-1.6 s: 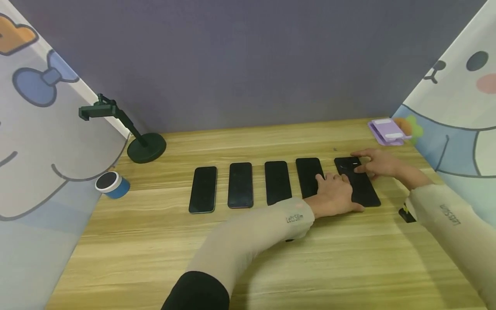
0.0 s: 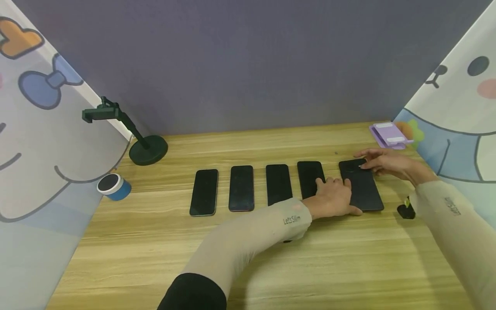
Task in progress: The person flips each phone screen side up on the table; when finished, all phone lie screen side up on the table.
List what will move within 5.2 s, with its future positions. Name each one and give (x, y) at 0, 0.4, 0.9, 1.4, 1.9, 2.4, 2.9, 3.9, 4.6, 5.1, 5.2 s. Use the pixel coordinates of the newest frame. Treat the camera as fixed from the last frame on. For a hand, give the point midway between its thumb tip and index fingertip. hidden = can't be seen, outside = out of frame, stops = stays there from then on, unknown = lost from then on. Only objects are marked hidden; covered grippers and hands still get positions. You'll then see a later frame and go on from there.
large black phone: (361, 185) (363, 186) (363, 186) (363, 186) (363, 185) (361, 182) (359, 181) (351, 177) (357, 171) stops
left hand: (362, 199) (363, 200) (363, 201) (363, 201) (369, 199) (388, 195) (384, 192) (346, 176) (351, 174) (354, 178) (355, 179)
right hand: (362, 163) (365, 164) (366, 164) (366, 163) (365, 164) (363, 161) (362, 160) (367, 156) (370, 153) (366, 151) (366, 151)

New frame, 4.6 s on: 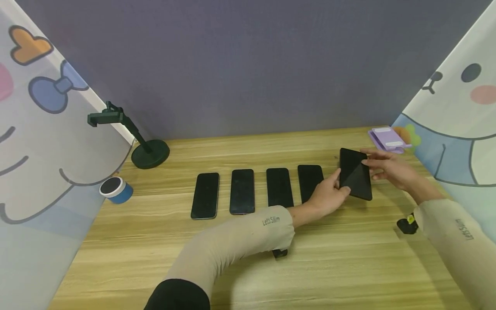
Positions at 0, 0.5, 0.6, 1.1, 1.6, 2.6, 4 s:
large black phone: (355, 174) (357, 176) (357, 176) (355, 181) (351, 185) stops
left hand: (350, 177) (352, 181) (353, 182) (353, 188) (352, 194) (353, 193) (352, 199)
right hand: (368, 156) (364, 154) (364, 155) (361, 165) (355, 168) stops

